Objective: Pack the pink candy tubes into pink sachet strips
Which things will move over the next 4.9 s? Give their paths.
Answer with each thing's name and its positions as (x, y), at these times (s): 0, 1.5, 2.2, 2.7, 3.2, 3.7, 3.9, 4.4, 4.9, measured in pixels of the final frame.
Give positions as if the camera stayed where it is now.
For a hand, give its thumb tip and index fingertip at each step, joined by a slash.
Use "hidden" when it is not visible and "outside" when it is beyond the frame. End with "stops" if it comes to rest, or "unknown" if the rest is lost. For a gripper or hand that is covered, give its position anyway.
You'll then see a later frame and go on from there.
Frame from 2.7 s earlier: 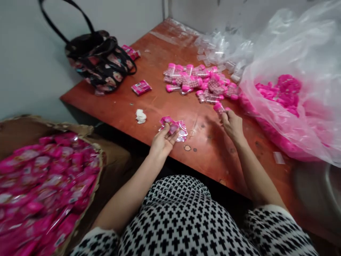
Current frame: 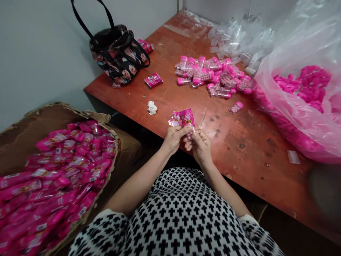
pink-capped candy tube: (237, 107) (237, 107) (235, 105) (190, 130) (187, 129) (188, 127) (187, 128) (185, 131) (185, 134)
left hand: (192, 126)/(190, 132) (181, 123)/(179, 115) (181, 118)/(180, 120) (176, 115)/(178, 117) (181, 116)/(180, 120) (189, 120)/(185, 126) (189, 120)/(185, 125) (187, 120)/(187, 125) (190, 127)/(187, 135)
right hand: (193, 132)/(190, 135) (184, 116)/(188, 111) (232, 106)/(239, 109) (194, 133)/(190, 135) (191, 131)/(187, 134) (191, 131)/(186, 131) (191, 132)/(188, 130) (190, 134)/(186, 131) (191, 132)/(189, 132)

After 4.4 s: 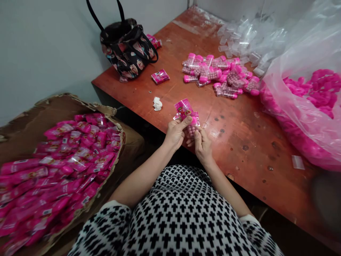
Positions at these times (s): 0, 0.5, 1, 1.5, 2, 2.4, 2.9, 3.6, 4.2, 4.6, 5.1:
pink-capped candy tube: (191, 129) (191, 131) (108, 127) hidden hidden hidden hidden hidden hidden hidden hidden
pink printed sachet sleeve: (184, 110) (189, 116) (112, 125) hidden hidden hidden hidden hidden hidden hidden hidden
pink-capped candy tube: (222, 88) (222, 88) (222, 88) (222, 88) (222, 88) (220, 87) (204, 113) (191, 124) (194, 124) stops
pink printed sachet sleeve: hidden hidden hidden hidden (189, 113) (187, 115) (177, 112) (183, 109) (186, 110) (184, 112) (174, 106)
left hand: (194, 117)/(192, 123) (196, 125)/(192, 133) (116, 126)/(137, 118) (181, 119)/(183, 116) (191, 118)/(189, 117) (191, 117)/(188, 120) (176, 108)/(176, 111) (186, 110)/(185, 113) (195, 115)/(191, 122) (192, 117)/(190, 123) (182, 113)/(182, 116)
right hand: (195, 132)/(191, 128) (196, 130)/(195, 130) (192, 124)/(192, 125) (192, 123)/(195, 126) (193, 117)/(195, 111) (215, 90)/(220, 88) (206, 112)/(204, 117) (192, 128)/(190, 132) (194, 126)/(192, 130) (191, 128)/(189, 129) (196, 130)/(194, 130)

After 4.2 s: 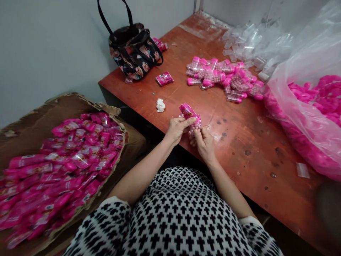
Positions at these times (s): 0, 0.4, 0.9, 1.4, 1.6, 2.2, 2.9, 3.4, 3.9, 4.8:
pink-capped candy tube: (196, 127) (195, 129) (194, 129) (210, 132) (209, 132) (205, 135) (198, 133) (199, 133) (193, 134) hidden
pink printed sachet sleeve: (188, 112) (186, 114) (176, 108) (198, 120) (194, 121) (188, 120) (190, 120) (196, 119) (191, 122) hidden
left hand: (197, 118)/(192, 125) (194, 119)/(191, 126) (184, 115)/(184, 118) (201, 128)/(201, 131) (197, 126)/(196, 130) (185, 119)/(185, 120) (197, 121)/(195, 123) (203, 127)/(199, 130) (198, 130)/(196, 134) (183, 123)/(185, 120)
right hand: (195, 129)/(193, 132) (193, 131)/(191, 132) (198, 133)/(196, 133) (203, 119)/(205, 111) (203, 121)/(205, 117) (207, 137)/(207, 137) (198, 137)/(201, 137) (199, 135)/(201, 135) (194, 134)/(198, 132) (190, 122)/(194, 120)

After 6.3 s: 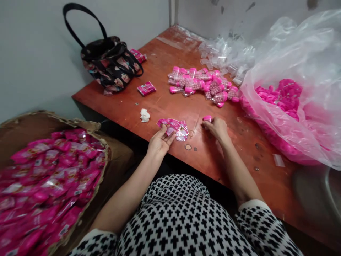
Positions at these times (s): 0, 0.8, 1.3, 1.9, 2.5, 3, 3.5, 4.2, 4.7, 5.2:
pink-capped candy tube: (208, 122) (177, 140) (177, 139) (180, 138) (178, 142) (177, 144) (174, 142) (74, 148) hidden hidden
pink printed sachet sleeve: (168, 127) (168, 128) (169, 126) (173, 123) (173, 128) (172, 128) (169, 129) (79, 143) hidden hidden
left hand: (166, 126)/(167, 127) (167, 126)/(168, 127) (174, 126)/(173, 129) (181, 131)/(179, 133) (182, 134)/(181, 139) (180, 136)/(179, 141) (177, 136)/(176, 140) (87, 145)/(110, 135) (170, 129)/(172, 127) (156, 121)/(153, 114)
right hand: (204, 122)/(209, 124) (178, 140)/(182, 138) (178, 139)/(181, 138) (179, 140)/(183, 138) (180, 140)/(183, 139) (178, 143)/(182, 142) (178, 145)/(180, 141) (177, 139)/(180, 144) (182, 132)/(185, 138) (174, 126)/(180, 121)

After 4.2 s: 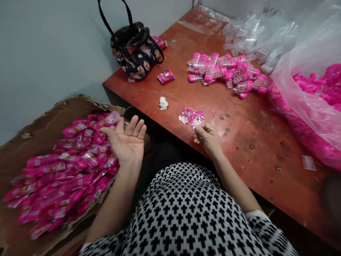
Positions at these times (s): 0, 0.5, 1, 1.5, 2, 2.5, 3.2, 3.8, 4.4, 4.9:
pink-capped candy tube: (244, 87) (244, 87) (244, 87) (244, 87) (246, 84) (234, 101) (199, 126) (201, 126) (208, 130) (212, 129)
pink printed sachet sleeve: hidden hidden (194, 112) (193, 113) (192, 117) (187, 112) (189, 114) (195, 109) (187, 106) (203, 118)
left hand: (117, 123)/(134, 117) (186, 118)/(188, 115) (174, 108)/(170, 101) (189, 115)/(186, 112) (196, 120)/(193, 121) (185, 111)/(184, 112) (194, 112)/(193, 114) (201, 115)/(200, 118) (192, 110)/(192, 112) (208, 125)/(208, 126)
right hand: (194, 126)/(197, 132) (200, 120)/(202, 126) (192, 114)/(197, 109) (194, 115)/(198, 109) (238, 82)/(245, 85) (228, 105)/(228, 98) (200, 130)/(206, 120) (202, 128)/(208, 119) (210, 129)/(212, 124) (207, 113)/(210, 106)

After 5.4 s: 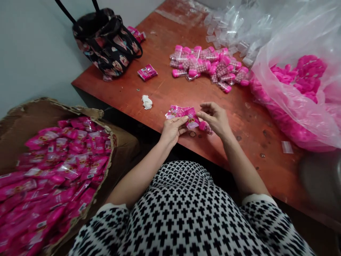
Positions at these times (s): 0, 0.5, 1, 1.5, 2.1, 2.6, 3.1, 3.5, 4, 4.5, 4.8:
pink-capped candy tube: (205, 127) (206, 128) (196, 130) (193, 128) (193, 129) (189, 128) (185, 130) (186, 130) (94, 118) hidden hidden
pink printed sachet sleeve: (188, 114) (182, 116) (184, 115) (185, 112) (190, 112) (182, 112) (179, 115) (184, 119) (94, 118) hidden hidden
left hand: (188, 117)/(187, 119) (179, 112)/(179, 115) (182, 113)/(182, 116) (189, 115)/(187, 117) (195, 121)/(193, 124) (189, 119)/(188, 122) (185, 122)/(185, 125) (189, 127)/(186, 133) (104, 129)/(127, 121) (174, 115)/(176, 112) (176, 116)/(177, 111)
right hand: (198, 114)/(200, 109) (205, 130)/(203, 133) (195, 131)/(193, 135) (192, 130)/(191, 134) (192, 128)/(191, 132) (191, 131)/(193, 129) (189, 135)/(191, 133) (189, 133)/(191, 133) (182, 129)/(187, 130) (187, 122)/(190, 125) (179, 112)/(184, 107)

